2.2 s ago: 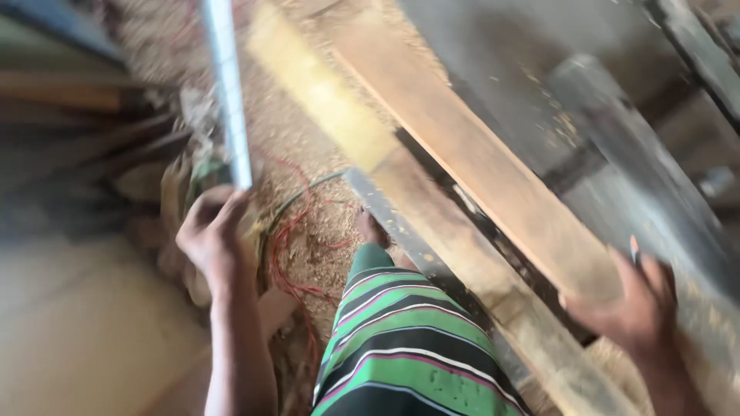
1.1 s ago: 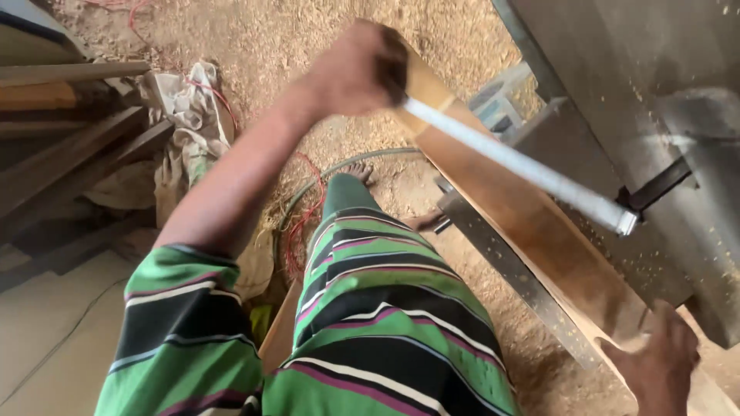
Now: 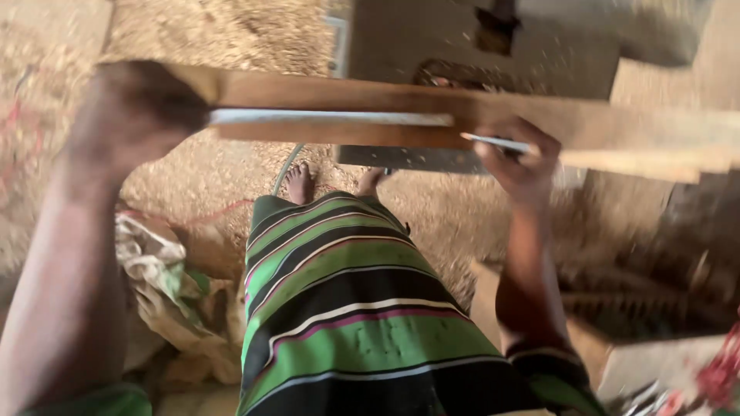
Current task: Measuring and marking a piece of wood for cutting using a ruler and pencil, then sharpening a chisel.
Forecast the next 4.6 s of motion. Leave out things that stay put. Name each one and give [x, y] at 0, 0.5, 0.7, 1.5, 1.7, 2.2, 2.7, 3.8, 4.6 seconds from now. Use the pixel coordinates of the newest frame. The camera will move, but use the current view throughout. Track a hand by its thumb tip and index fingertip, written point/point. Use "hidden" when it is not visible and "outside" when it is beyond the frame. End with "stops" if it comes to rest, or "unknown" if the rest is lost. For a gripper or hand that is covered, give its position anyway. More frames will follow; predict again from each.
blue tape measure: [306, 117] [310, 117] [312, 117] [308, 117] [311, 116] [311, 107] [314, 105] [395, 23] hidden
pencil: [499, 142] [484, 131] [485, 132] [479, 135] [482, 137] [483, 108] [483, 115] hidden [589, 299]
left hand: [190, 115]/[194, 122] [201, 112]/[199, 117] [197, 110]/[198, 109] [206, 112]/[204, 104] [205, 108]/[204, 111] [204, 108]/[202, 106] [195, 104]/[199, 105] [396, 5]/[400, 15] [600, 282]/[598, 267]
right hand: [481, 142]/[485, 136] [463, 128]/[464, 128] [463, 128]/[464, 128] [461, 132]/[459, 132] [462, 129]/[459, 132] [466, 103]/[462, 102] [469, 109]/[465, 109] [439, 306]/[436, 304] [579, 306]/[590, 300]

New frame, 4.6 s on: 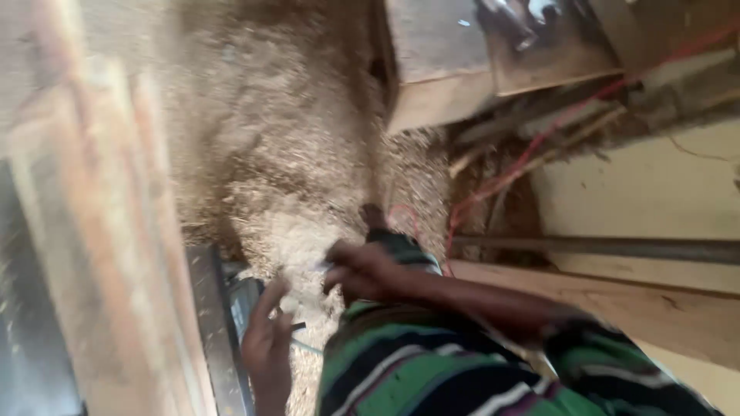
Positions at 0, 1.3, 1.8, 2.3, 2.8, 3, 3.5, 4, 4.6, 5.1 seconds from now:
pencil: [324, 267] hidden outside outside outside outside outside outside outside outside
wooden-handled chisel: hidden [151, 243] [71, 397] outside outside outside outside outside outside outside
left hand: [287, 313]/[278, 286] outside outside outside outside outside outside outside outside outside
right hand: [336, 278]/[325, 265] [146, 235]/[136, 233] [85, 402]/outside outside outside outside outside outside outside outside

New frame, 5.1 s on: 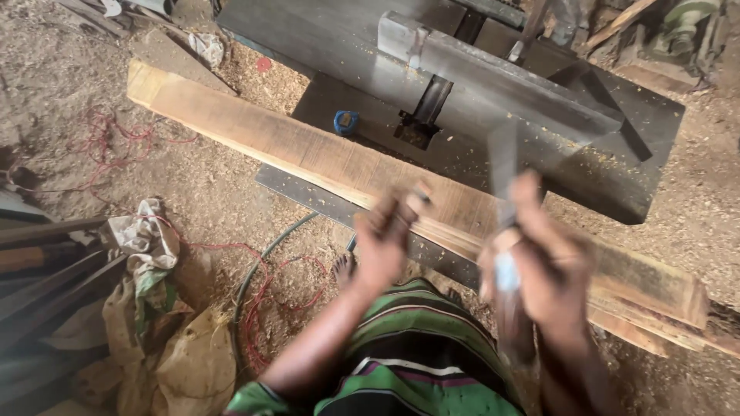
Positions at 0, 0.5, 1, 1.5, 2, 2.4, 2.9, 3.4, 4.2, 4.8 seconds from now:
pencil: [421, 196] [422, 174] [409, 170] [430, 202] [418, 170] [407, 167] [449, 215] [424, 170] [439, 186] [428, 161]
wooden-handled chisel: [506, 248] [452, 280] [452, 277] [509, 237] [448, 278] [453, 277] [504, 224] [453, 273] [480, 241] [451, 267]
left hand: [411, 207]/[416, 191] [422, 187]/[424, 168] [405, 180]/[410, 164] [424, 211]/[433, 198] [416, 180]/[418, 163] [407, 178]/[408, 158] [449, 223]/[454, 208] [422, 185]/[427, 167] [438, 194]/[440, 176] [428, 175]/[431, 153]
right hand: [491, 254]/[491, 204] [442, 275]/[440, 222] [447, 270]/[442, 218] [510, 232]/[506, 203] [442, 271]/[438, 218] [453, 268]/[446, 217] [508, 219]/[504, 191] [451, 263]/[450, 209] [481, 236]/[492, 182] [446, 259]/[448, 202]

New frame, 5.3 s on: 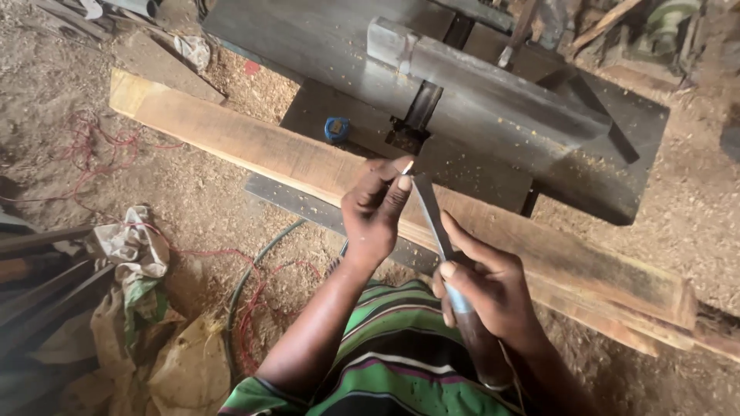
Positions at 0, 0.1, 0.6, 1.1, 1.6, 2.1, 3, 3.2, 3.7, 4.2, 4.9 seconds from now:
pencil: [407, 170] [410, 172] [409, 178] [416, 178] [407, 180] [419, 180] [413, 186] [415, 183] [447, 229] [414, 189] [432, 214]
wooden-handled chisel: [452, 277] [449, 276] [473, 274] [446, 287] [450, 289] [443, 277] [467, 273] [445, 288] [513, 238] [450, 298] [494, 264]
left hand: [408, 181]/[408, 163] [412, 183]/[415, 163] [407, 191]/[410, 173] [415, 192]/[417, 175] [408, 189]/[412, 171] [418, 193]/[422, 172] [409, 196]/[414, 185] [415, 194]/[418, 178] [445, 236]/[447, 223] [416, 202]/[418, 182] [437, 223]/[437, 206]
right hand: [449, 268]/[445, 214] [442, 269]/[438, 215] [475, 257]/[477, 206] [441, 276]/[440, 223] [446, 278]/[442, 223] [449, 257]/[452, 206] [477, 255]/[479, 210] [443, 281]/[438, 228] [489, 243]/[488, 214] [443, 282]/[443, 230] [485, 256]/[498, 201]

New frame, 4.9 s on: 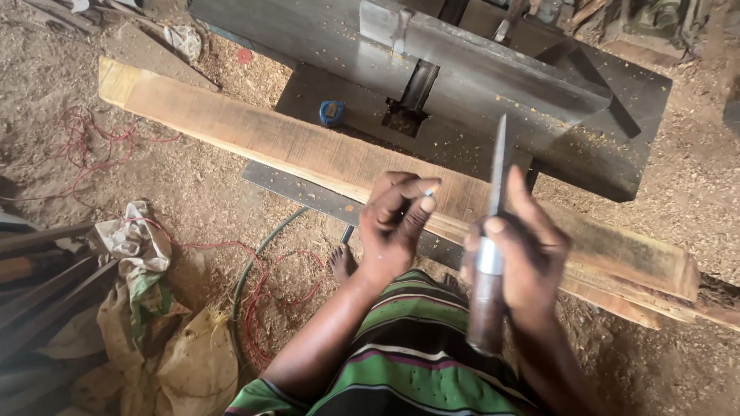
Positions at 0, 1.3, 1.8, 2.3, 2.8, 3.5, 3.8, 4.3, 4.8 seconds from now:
blue tape measure: [332, 112] [332, 112] [332, 112] [332, 112] [332, 112] [328, 96] [327, 89] [205, 252] [171, 188]
pencil: [429, 193] hidden hidden hidden outside [481, 226] [481, 247] [372, 191] [205, 173]
wooden-handled chisel: [491, 237] outside outside outside hidden hidden hidden hidden hidden
left hand: [434, 202]/[434, 185] [418, 204]/[398, 222] [559, 382]/[544, 364] outside [519, 357]/[506, 366] [328, 131]/[329, 104] [320, 83]/[317, 80] [189, 222]/[222, 225] [145, 179]/[141, 137]
right hand: [484, 234]/[496, 177] outside outside outside outside/[579, 410] [474, 197]/[459, 212] [474, 234]/[472, 224] [357, 191]/[351, 185] [183, 187]/[187, 175]

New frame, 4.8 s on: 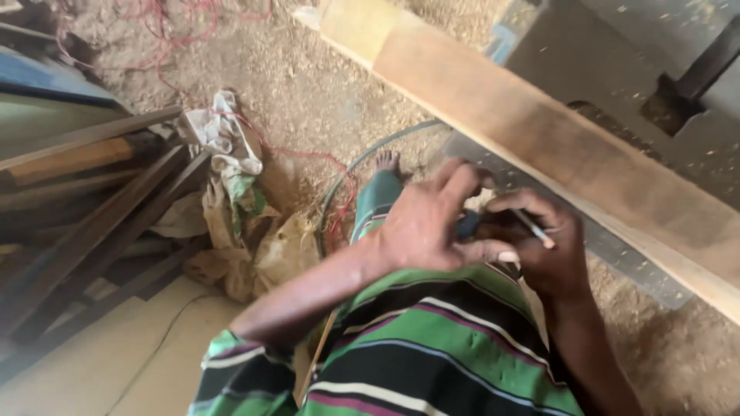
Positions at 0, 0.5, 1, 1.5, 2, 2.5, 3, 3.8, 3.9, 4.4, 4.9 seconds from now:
blue tape measure: [468, 225] [431, 92] [440, 92] [457, 92] [458, 100] [437, 98] [441, 100] [412, 189] [389, 183] [374, 173] [394, 174]
pencil: [532, 226] [602, 180] [604, 172] [638, 182] [606, 185] [600, 194] [599, 192] [627, 165] [626, 162] [597, 199] hidden
left hand: [505, 254]/[478, 177] [328, 35]/[339, 44] [344, 36]/[348, 52] [354, 36]/[337, 48] [358, 43]/[357, 49] [343, 27]/[343, 41] [349, 41]/[346, 52] [387, 192]/[387, 183] [388, 193]/[387, 185] [385, 188]/[383, 181] [402, 188]/[399, 181]
right hand: [489, 231]/[493, 214] [568, 163]/[574, 164] [572, 157]/[580, 160] [617, 158]/[616, 151] [574, 173]/[586, 156] [574, 182]/[580, 171] [562, 176]/[575, 169] [609, 149]/[613, 143] [609, 146]/[612, 141] [589, 174]/[585, 176] [528, 231]/[538, 229]

